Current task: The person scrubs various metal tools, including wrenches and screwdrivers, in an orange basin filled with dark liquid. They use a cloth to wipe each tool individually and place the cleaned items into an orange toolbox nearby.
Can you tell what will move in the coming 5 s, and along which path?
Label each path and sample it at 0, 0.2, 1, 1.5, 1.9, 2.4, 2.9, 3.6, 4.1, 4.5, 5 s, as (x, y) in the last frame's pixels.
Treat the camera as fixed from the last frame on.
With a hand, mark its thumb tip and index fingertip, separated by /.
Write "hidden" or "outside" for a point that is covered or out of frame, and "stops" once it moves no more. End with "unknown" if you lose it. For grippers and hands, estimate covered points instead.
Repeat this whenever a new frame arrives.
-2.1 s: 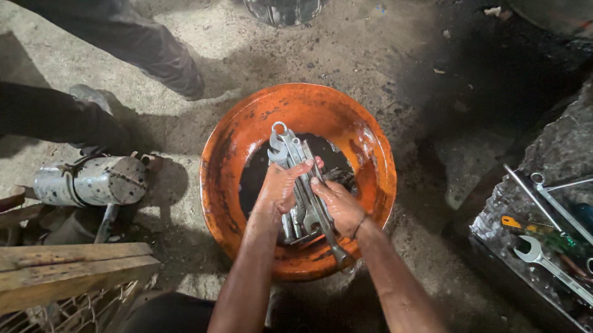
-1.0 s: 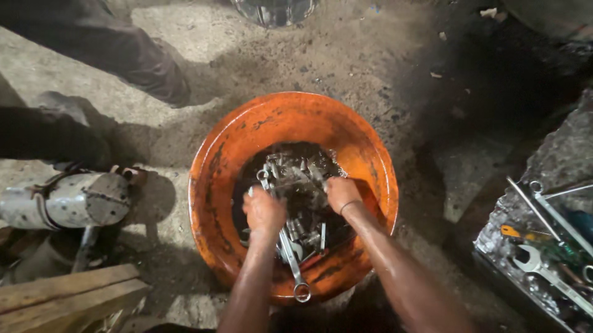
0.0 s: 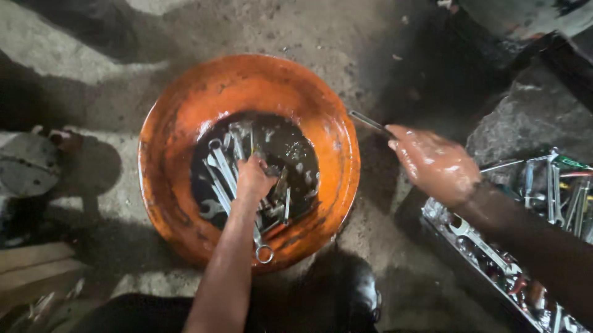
folding feeler gauge: (372, 124) (365, 187) (375, 186) (370, 151) (366, 149) (345, 134) (289, 102) (279, 172) (293, 161) (292, 171) (292, 186)
dark wet cloth: (272, 174) (268, 172) (298, 182) (330, 192) (323, 181) (313, 176) (282, 157) (271, 151) (267, 149) hidden hidden
left hand: (273, 183)/(260, 168) (270, 177)/(256, 163) (250, 124)/(256, 127) (337, 151)/(335, 140) (321, 137)/(325, 136) (313, 132)/(318, 134) (260, 115)/(274, 105) (241, 143)/(242, 146) (274, 153)/(275, 156) (276, 156)/(267, 145) (234, 140)/(239, 151)
right hand: (400, 159)/(398, 145) (386, 187)/(381, 181) (394, 195)/(405, 211) (392, 178)/(385, 175) (379, 138)/(364, 139) (351, 142)/(340, 138) (291, 118)/(285, 113) (273, 183)/(267, 181) (279, 168)/(278, 166) (284, 176)/(287, 182) (295, 189)/(295, 199)

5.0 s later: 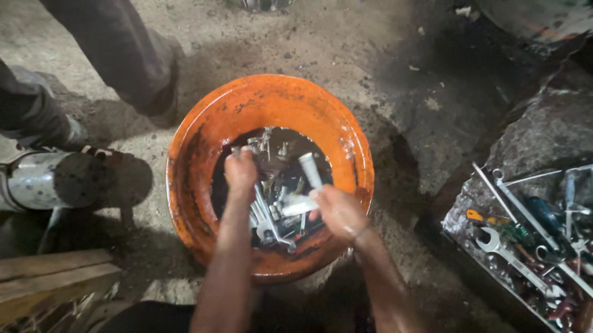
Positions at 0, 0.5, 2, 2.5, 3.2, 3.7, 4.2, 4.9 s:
bunch of steel wrenches: (263, 215) (263, 215) (234, 194) (308, 175) (319, 183) (556, 199) (590, 128) (590, 128)
folding feeler gauge: (309, 190) (312, 171) hidden hidden hidden hidden hidden hidden
dark wet cloth: hidden hidden (303, 169) (313, 118) (319, 176) (319, 176) (319, 176) (306, 158)
flat steel chisel: hidden hidden hidden hidden hidden hidden (264, 170) (284, 179)
left hand: (254, 145)/(259, 155) (261, 131)/(263, 131) (238, 187)/(240, 189) (303, 170)/(298, 174) (300, 162)/(303, 164) (281, 188)/(260, 195) (267, 189)/(263, 193) (294, 181)/(297, 173)
right hand: (311, 193)/(312, 202) (315, 195)/(313, 207) (301, 168)/(300, 157) (313, 129)/(322, 125) (287, 191)/(281, 193) (481, 173)/(477, 167) (314, 172)/(319, 152) (302, 164)/(302, 149)

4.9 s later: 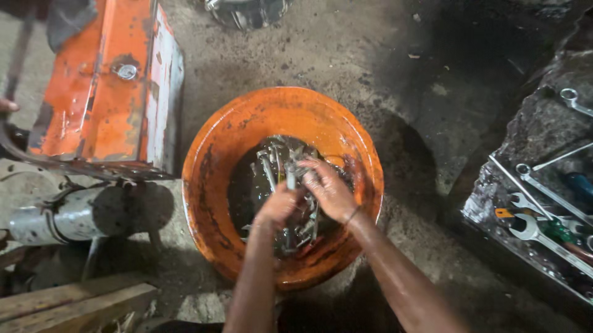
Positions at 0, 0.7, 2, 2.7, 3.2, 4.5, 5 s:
dark wet cloth: (306, 168) (318, 180) (329, 184) (329, 184) (329, 184) (301, 189) (340, 190)
flat steel chisel: (291, 190) (269, 193) (251, 180) (509, 175) outside stops
small steel socket: hidden hidden hidden hidden hidden (304, 183) (333, 164)
yellow-handled screwdriver: hidden hidden hidden hidden (274, 181) (268, 193) (263, 192)
left hand: (304, 189)/(308, 180) (262, 169)/(279, 169) (231, 154)/(254, 165) (297, 187)/(256, 174) (291, 196)/(290, 202) stops
right hand: (304, 173)/(303, 159) (316, 184)/(316, 175) (290, 187)/(296, 160) (513, 164)/(499, 166) (336, 177)/(331, 158) (294, 189)/(295, 178) (357, 155)/(344, 153)

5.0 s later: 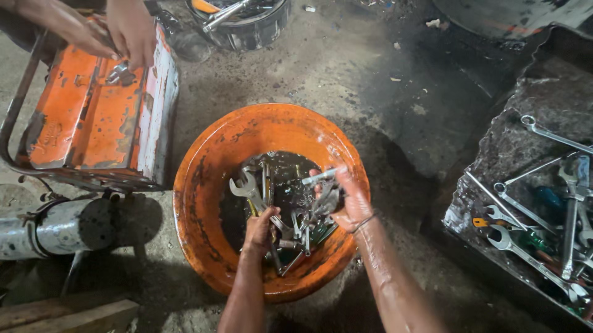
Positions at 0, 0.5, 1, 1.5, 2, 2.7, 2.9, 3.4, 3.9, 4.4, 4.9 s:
dark wet cloth: (327, 199) (328, 206) (329, 185) (325, 194) (319, 188) (312, 182) (311, 180) (320, 230) (308, 226) (305, 194) (301, 176)
small steel socket: (320, 177) (318, 195) (324, 182) (317, 188) (308, 181) (299, 174) (296, 172) (419, 161) hidden hidden hidden
yellow-handled screwdriver: (253, 207) (255, 203) (257, 200) (259, 196) (257, 195) (256, 194) (255, 193) (256, 194) (240, 197) (242, 182) (297, 203)
long steel socket bar: hidden hidden hidden hidden hidden hidden hidden hidden (243, 205) (266, 217) (266, 217)
large open-ended wrench: (257, 205) (259, 204) (282, 202) (279, 212) (277, 203) (260, 199) (259, 204) (263, 204) stops
left hand: (276, 211)/(275, 217) (270, 206)/(269, 212) (270, 206)/(264, 210) (274, 209)/(270, 215) (275, 210)/(273, 214) (275, 211)/(274, 217) (277, 209)/(276, 216) (267, 199)/(269, 213) (259, 210)/(258, 213) (244, 198)/(248, 190) (298, 207)/(297, 193)
right hand: (342, 168)/(330, 166) (334, 181)/(330, 183) (306, 183)/(314, 176) (307, 192)/(314, 185) (301, 214)/(313, 221) (304, 194)/(309, 184) (299, 183)/(298, 179) (431, 168)/(430, 163) (309, 236)/(303, 217) (317, 202)/(305, 191) (299, 181)/(314, 160)

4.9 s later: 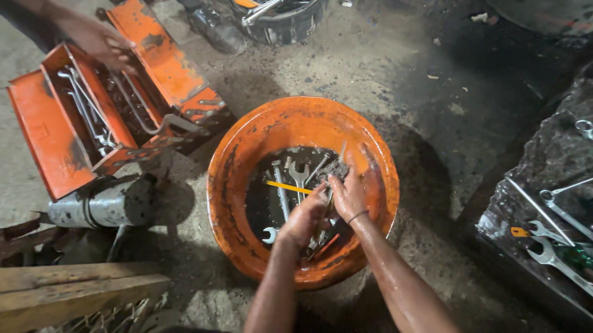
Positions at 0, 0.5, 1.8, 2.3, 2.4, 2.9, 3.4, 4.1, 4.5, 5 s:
dark wet cloth: (335, 172) (347, 176) (334, 205) (327, 205) (327, 205) (318, 211) (316, 175) (338, 166) (341, 192) (360, 168)
yellow-handled screwdriver: (328, 199) (331, 190) (280, 157) (455, 151) (544, 183) (567, 206) stops
long steel socket bar: (282, 192) (282, 192) (282, 192) (282, 192) (282, 192) (274, 207) (317, 212) (330, 206) (317, 204) (341, 215)
left hand: (329, 203)/(328, 189) (324, 199)/(329, 194) (269, 157)/(267, 147) (280, 171)/(281, 168) (273, 180)/(272, 182) (278, 204)/(278, 212) (324, 231)/(315, 221) (315, 216)/(327, 208) (302, 197)/(322, 205) (343, 242)/(342, 234)
right hand: (332, 176)/(348, 157) (350, 172)/(353, 160) (327, 223)/(326, 196) (440, 169)/(425, 167) (518, 178)/(503, 171) (322, 217)/(311, 201) (309, 176)/(316, 172) (318, 177)/(320, 172) (323, 197)/(323, 185) (347, 153)/(348, 156)

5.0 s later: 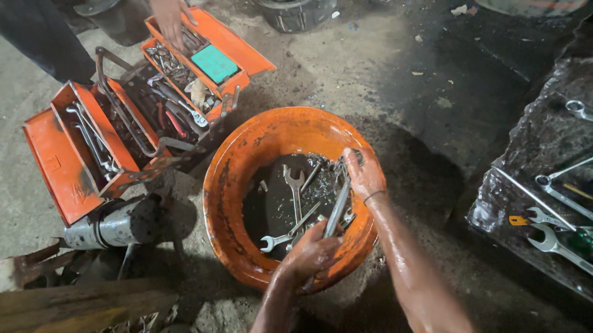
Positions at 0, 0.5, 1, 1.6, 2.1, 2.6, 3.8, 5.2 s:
dark wet cloth: (348, 165) (309, 174) (331, 197) (325, 191) (321, 188) (322, 177) (324, 178) hidden
long steel socket bar: (337, 213) (231, 165) (245, 141) (527, 164) hidden hidden hidden hidden
large open-ended wrench: (296, 202) (296, 202) (296, 202) (299, 199) (300, 198) (303, 194) (266, 170) outside
small open-ended wrench: (280, 240) (280, 240) (280, 240) (280, 240) (280, 240) hidden hidden (282, 215)
left hand: (343, 240)/(343, 233) (283, 177)/(291, 173) (262, 173)/(262, 167) (305, 190)/(299, 182) (310, 214)/(303, 208) (311, 199)/(314, 186) (276, 170)/(276, 166) (273, 230)/(263, 232)
right hand: (346, 151)/(349, 155) (341, 159)/(327, 163) (324, 204)/(335, 196) (457, 192)/(441, 184) (332, 209)/(326, 200) (329, 185)/(332, 174) (326, 179)/(339, 171) (353, 191)/(347, 174)

